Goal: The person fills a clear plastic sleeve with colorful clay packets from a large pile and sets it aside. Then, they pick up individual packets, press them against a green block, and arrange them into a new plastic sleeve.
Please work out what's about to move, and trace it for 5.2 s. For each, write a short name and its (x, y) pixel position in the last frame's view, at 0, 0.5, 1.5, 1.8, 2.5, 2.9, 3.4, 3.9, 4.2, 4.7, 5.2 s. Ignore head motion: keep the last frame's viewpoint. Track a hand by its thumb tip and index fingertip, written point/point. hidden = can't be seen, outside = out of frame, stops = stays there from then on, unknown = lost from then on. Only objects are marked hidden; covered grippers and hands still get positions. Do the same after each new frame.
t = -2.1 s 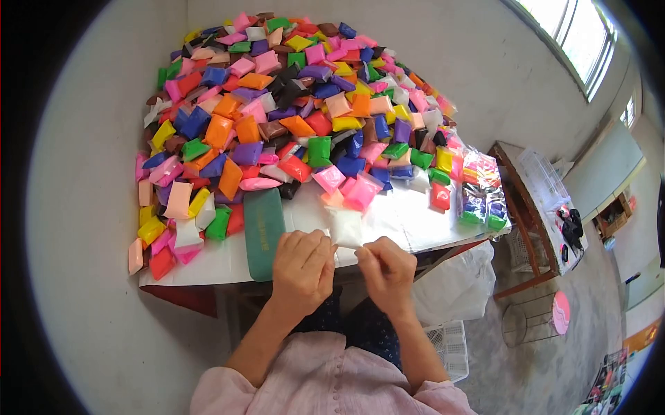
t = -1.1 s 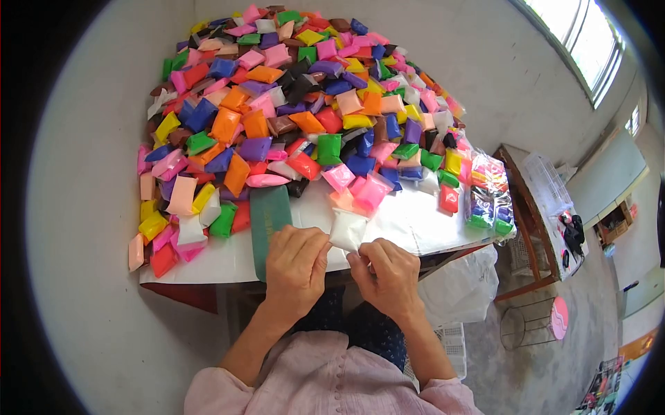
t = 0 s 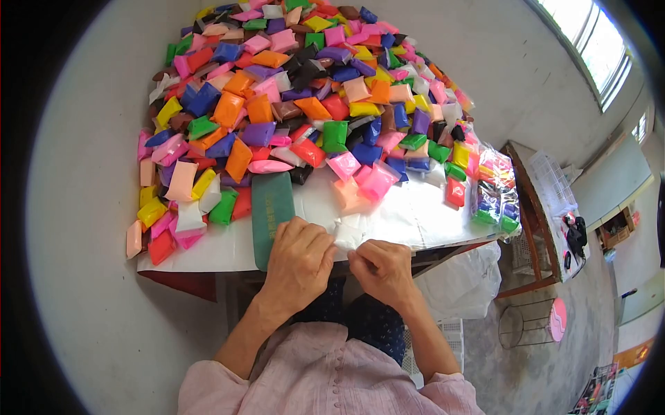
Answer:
white clay packet: (349, 232) (349, 236) (345, 220) (318, 203) (300, 193) (300, 191) (302, 194) stops
peach clay packet: (351, 195) (351, 195) (351, 195) (351, 195) (351, 195) (351, 195) (351, 195) (351, 195) (351, 195) (352, 189) (395, 205)
pink clay packet: (389, 171) (389, 171) (389, 171) (389, 171) (389, 171) (389, 171) (389, 171) (389, 171) (392, 173) (426, 192) (426, 192)
left hand: (330, 249)/(330, 242) (332, 251)/(327, 251) (298, 236)/(288, 192) (310, 207)/(304, 199) (274, 216)/(264, 196) (268, 212)/(264, 195) (250, 215)/(253, 198) (249, 224)/(257, 209) stops
right hand: (353, 254)/(365, 264) (353, 257)/(364, 266) (348, 236)/(337, 203) (329, 217)/(323, 181) (312, 215)/(308, 176) (311, 218)/(311, 180) (313, 217)/(313, 182) (386, 196)/(397, 172) (381, 196)/(387, 172) (348, 202)/(364, 182) (402, 221)/(406, 201)

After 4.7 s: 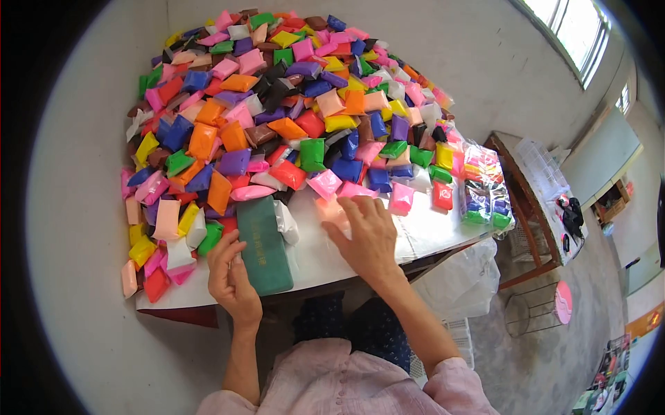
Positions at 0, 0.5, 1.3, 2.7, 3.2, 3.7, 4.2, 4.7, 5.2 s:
peach clay packet: (331, 213) (378, 223) (382, 270) (386, 263) (384, 268) (378, 278) (375, 290) (367, 295) (366, 294)
pink clay packet: (355, 192) (355, 192) (355, 192) (355, 192) (355, 192) (355, 192) (355, 192) (355, 192) (365, 212)
left hand: (235, 258)/(243, 243) (238, 258)/(240, 242) (368, 272)/(363, 272) (364, 281)/(364, 281) (365, 287)/(361, 289) (353, 295)/(353, 287) (349, 303)/(351, 293) (359, 304)/(354, 284) (358, 306)/(350, 287)
right hand: (332, 223)/(346, 200) (389, 235)/(391, 213) (397, 270)/(376, 255) (390, 283)/(399, 285) (385, 284)/(397, 291) (379, 293)/(388, 291) (388, 281)/(387, 275) (380, 286)/(384, 280) (372, 232)/(377, 209)

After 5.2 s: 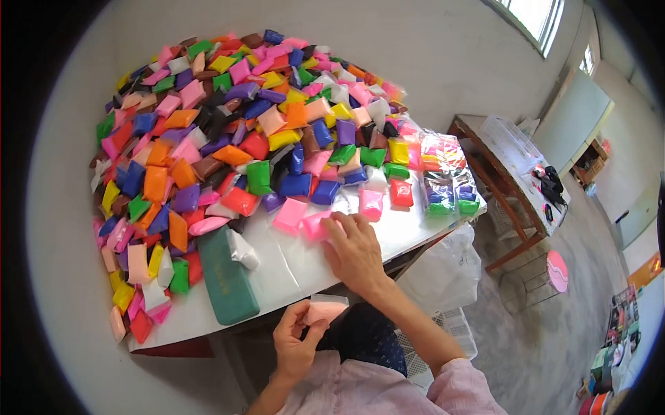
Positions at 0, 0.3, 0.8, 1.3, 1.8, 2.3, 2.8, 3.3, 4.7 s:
peach clay packet: (325, 310) (327, 291) (323, 244) (319, 240) (317, 252) (315, 256) (320, 259) (319, 261) (312, 252)
left hand: (325, 321)/(315, 303) (324, 302)/(313, 283) (324, 252)/(315, 238) (320, 250)/(313, 237) (318, 258)/(316, 245) (319, 261)/(323, 248) (318, 259)/(322, 251) (319, 258)/(321, 255) (312, 257)/(310, 242)
right hand: (329, 245)/(328, 221) (372, 212)/(387, 191) (375, 208)/(389, 189) (368, 223)/(373, 209) (331, 264)/(333, 251) (332, 271)/(330, 255) (328, 269)/(333, 256) (325, 267)/(334, 265) (321, 256)/(325, 258)

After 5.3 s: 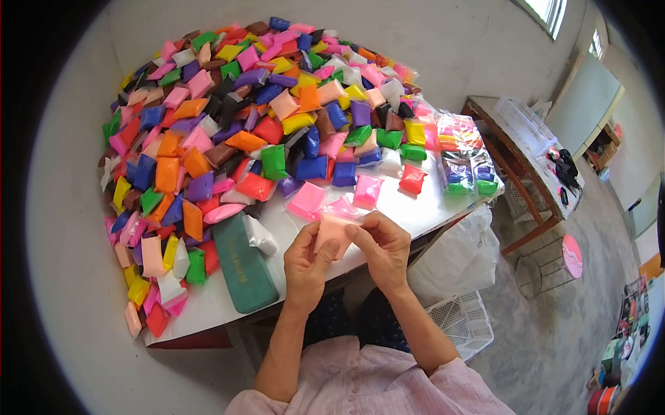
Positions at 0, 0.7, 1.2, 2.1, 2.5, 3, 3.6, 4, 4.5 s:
peach clay packet: (335, 234) (347, 230) (348, 238) (345, 242) (359, 243) (346, 246) (269, 222) stops
left hand: (334, 240)/(330, 220) (335, 256)/(330, 247) (333, 256)/(331, 257) (334, 268)/(333, 268) (341, 271)/(340, 256) (327, 277)/(324, 264) (227, 271)/(227, 261) (227, 273)/(230, 263) (226, 276)/(230, 267)
right hand: (349, 227)/(353, 228) (359, 206)/(359, 223) (363, 256)/(371, 249) (363, 258)/(375, 261) (365, 258)/(371, 249) (338, 258)/(347, 223) (287, 240)/(272, 203) (279, 237)/(266, 208) (281, 242)/(275, 208)

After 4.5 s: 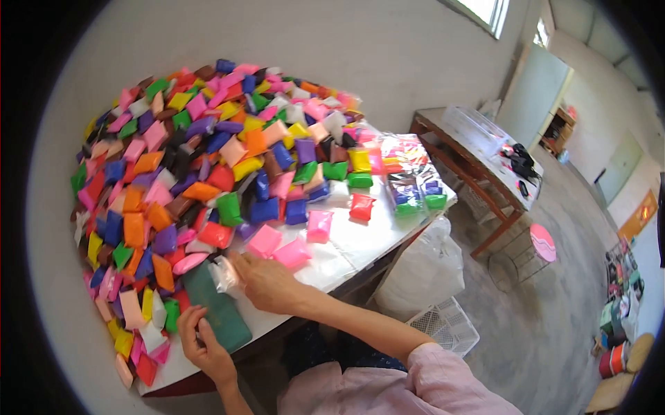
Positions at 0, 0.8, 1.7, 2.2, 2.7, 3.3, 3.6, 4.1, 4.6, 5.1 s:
clear sleeve of colorful clay packets: (397, 174) (397, 174) (402, 174) (401, 174) (403, 192) (400, 197) (407, 202) (445, 245) (452, 320) (432, 340)
left hand: (201, 322)/(203, 313) (201, 341)/(199, 327) (430, 211)/(406, 175) (408, 203)/(399, 179) (414, 221)/(400, 198) (395, 236)/(380, 210) (386, 230)/(385, 205) (411, 324)/(417, 317) (418, 337)/(408, 315) (387, 332)/(385, 327)
right hand: (246, 285)/(236, 253) (446, 201)/(459, 184) (456, 210)/(456, 189) (419, 196)/(440, 179) (433, 192)/(450, 174) (389, 213)/(417, 203) (410, 218)/(414, 204) (465, 285)/(464, 249) (467, 360)/(463, 325) (442, 372)/(449, 342)

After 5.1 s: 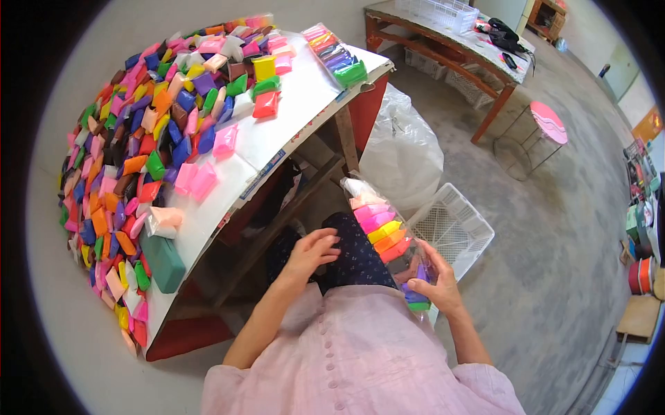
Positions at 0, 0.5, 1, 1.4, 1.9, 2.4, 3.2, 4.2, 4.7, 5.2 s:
clear sleeve of colorful clay packets: (388, 239) (380, 233) (345, 207) hidden hidden hidden hidden hidden hidden hidden
clear sleeve of colorful clay packets: (335, 56) (335, 56) (335, 56) (335, 56) (335, 56) (335, 56) (335, 56) (348, 59) (342, 60) (166, 30)
left hand: (330, 236)/(335, 231) (283, 214)/(279, 201) (280, 204)/(280, 200) (288, 222)/(278, 211) unknown
right hand: (407, 283)/(419, 240) (399, 281)/(411, 238) (352, 217)/(362, 192) (300, 194)/(304, 185) (289, 193)/(294, 191) (292, 190)/(297, 190) (327, 54)/(352, 36) (380, 59)/(374, 39) (355, 66)/(354, 37) unknown

